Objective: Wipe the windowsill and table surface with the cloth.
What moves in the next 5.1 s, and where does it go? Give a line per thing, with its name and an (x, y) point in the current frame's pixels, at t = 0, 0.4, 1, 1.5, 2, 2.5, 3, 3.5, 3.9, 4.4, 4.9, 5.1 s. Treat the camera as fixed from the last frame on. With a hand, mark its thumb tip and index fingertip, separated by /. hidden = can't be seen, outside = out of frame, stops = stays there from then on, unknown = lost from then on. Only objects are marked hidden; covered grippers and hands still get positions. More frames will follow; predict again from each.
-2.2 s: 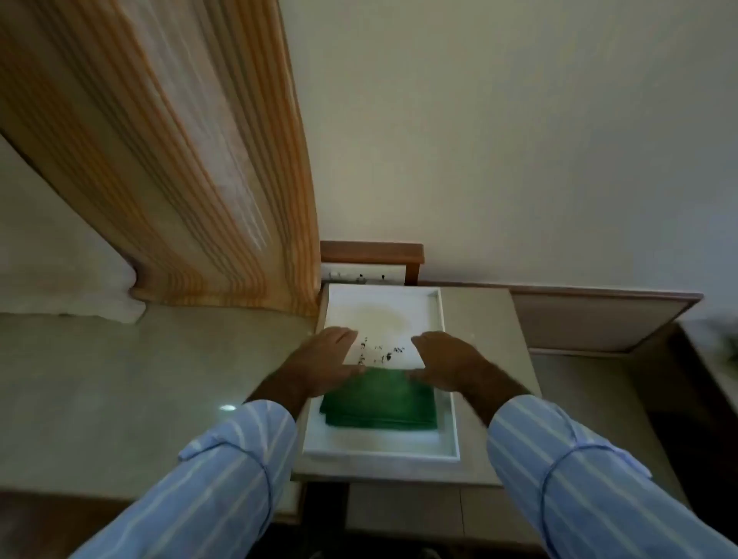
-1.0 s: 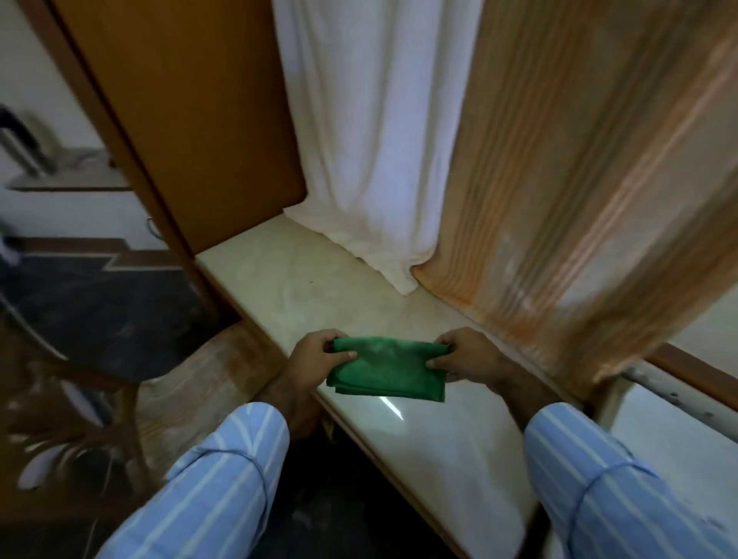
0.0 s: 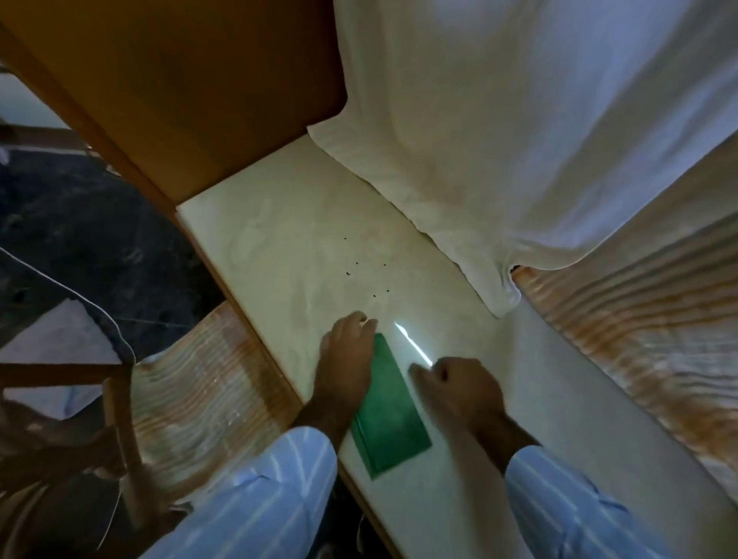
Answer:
folded green cloth: (381, 403) (380, 386) (326, 247) (332, 304) (338, 329) (374, 314) (369, 310) (347, 253) (360, 307) (360, 308) (290, 331) (224, 380)
left hand: (365, 357)/(372, 328) (396, 374)/(393, 347) (339, 235)/(332, 218) (343, 298)/(344, 272) (349, 323)/(358, 297) (387, 315)/(399, 291) (385, 310)/(394, 284) (359, 247)/(358, 223) (377, 308)/(373, 275) (364, 275)/(350, 254) (258, 320)/(248, 319) (189, 387)/(184, 383)
right hand: (413, 365)/(443, 396) (424, 317)/(432, 288) (427, 315)/(433, 285) (428, 314)/(434, 284) (427, 316)/(434, 285) (427, 315)/(433, 285) (428, 315)/(434, 284) (428, 314)/(433, 283) (427, 315)/(433, 284) (377, 320)/(391, 305) (312, 325)/(324, 314) (241, 361)/(252, 335)

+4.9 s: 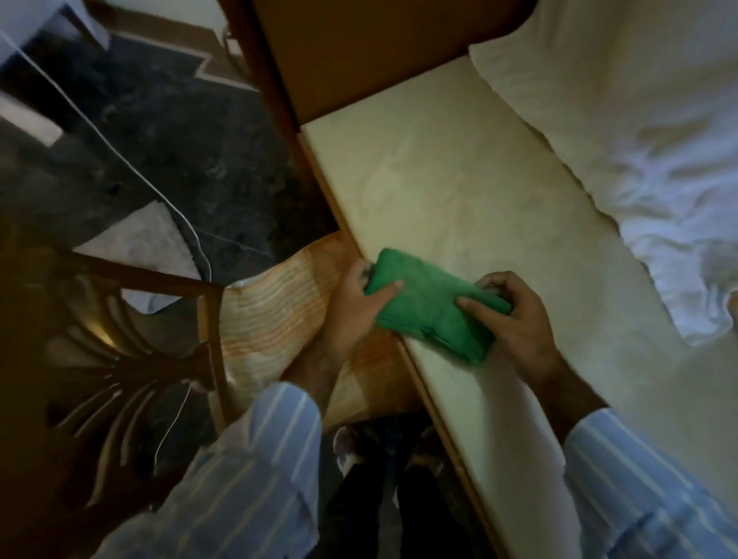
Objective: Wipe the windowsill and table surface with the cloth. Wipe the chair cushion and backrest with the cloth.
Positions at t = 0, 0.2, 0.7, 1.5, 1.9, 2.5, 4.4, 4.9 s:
folded green cloth: (435, 305) (349, 341) (287, 369) (275, 296) (282, 302) (293, 339) (247, 314) (326, 371)
left hand: (400, 285)/(385, 280) (310, 338)/(302, 332) (245, 368)/(250, 370) (285, 315)/(277, 290) (278, 313)/(287, 298) (278, 354)/(278, 332) (238, 344)/(232, 334) (326, 384)/(333, 372)
right hand: (461, 305)/(477, 295) (372, 326)/(385, 298) (317, 351)/(321, 349) (310, 282)/(305, 280) (301, 290)/(291, 276) (293, 295)/(289, 274) (293, 287)/(290, 271) (296, 285)/(291, 273)

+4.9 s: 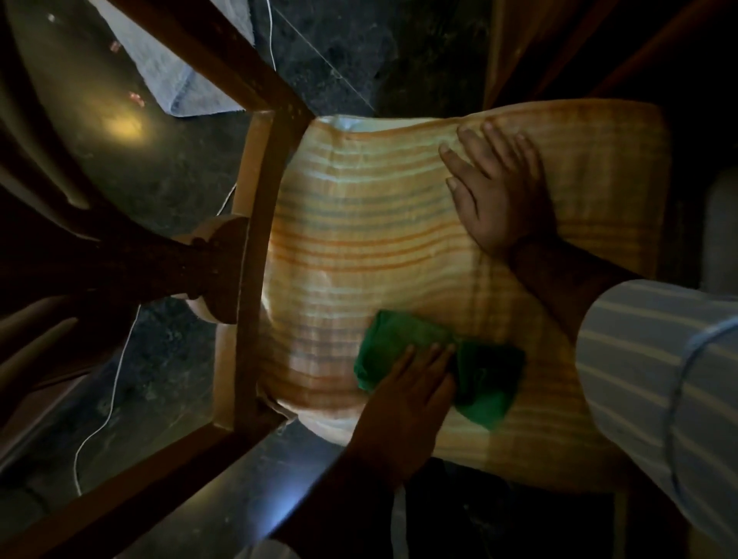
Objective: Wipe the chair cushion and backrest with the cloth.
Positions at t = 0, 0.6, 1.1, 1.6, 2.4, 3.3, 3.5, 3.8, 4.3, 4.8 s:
folded green cloth: (438, 367) (413, 369) (360, 330) hidden hidden outside outside outside hidden hidden
left hand: (435, 395)/(449, 375) (404, 332)/(392, 315) (287, 295)/(267, 284) unknown
right hand: (453, 178)/(448, 147) (420, 359)/(441, 322) (413, 316)/(408, 298) outside unknown

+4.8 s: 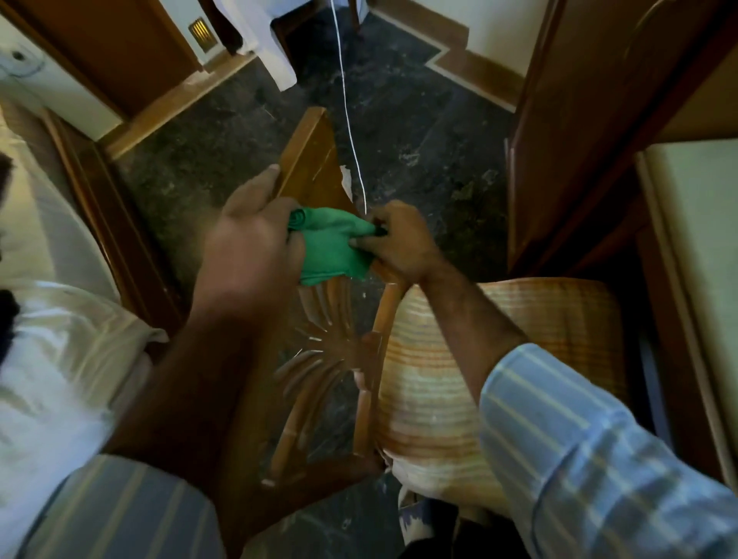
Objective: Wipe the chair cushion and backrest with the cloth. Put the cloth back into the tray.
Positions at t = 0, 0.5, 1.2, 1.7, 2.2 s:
folded green cloth: (330, 244) (449, 278) outside hidden hidden
left hand: (297, 230)/(291, 202) (374, 230)/(375, 205) outside unknown
right hand: (350, 245)/(361, 235) (523, 274)/(509, 262) unknown

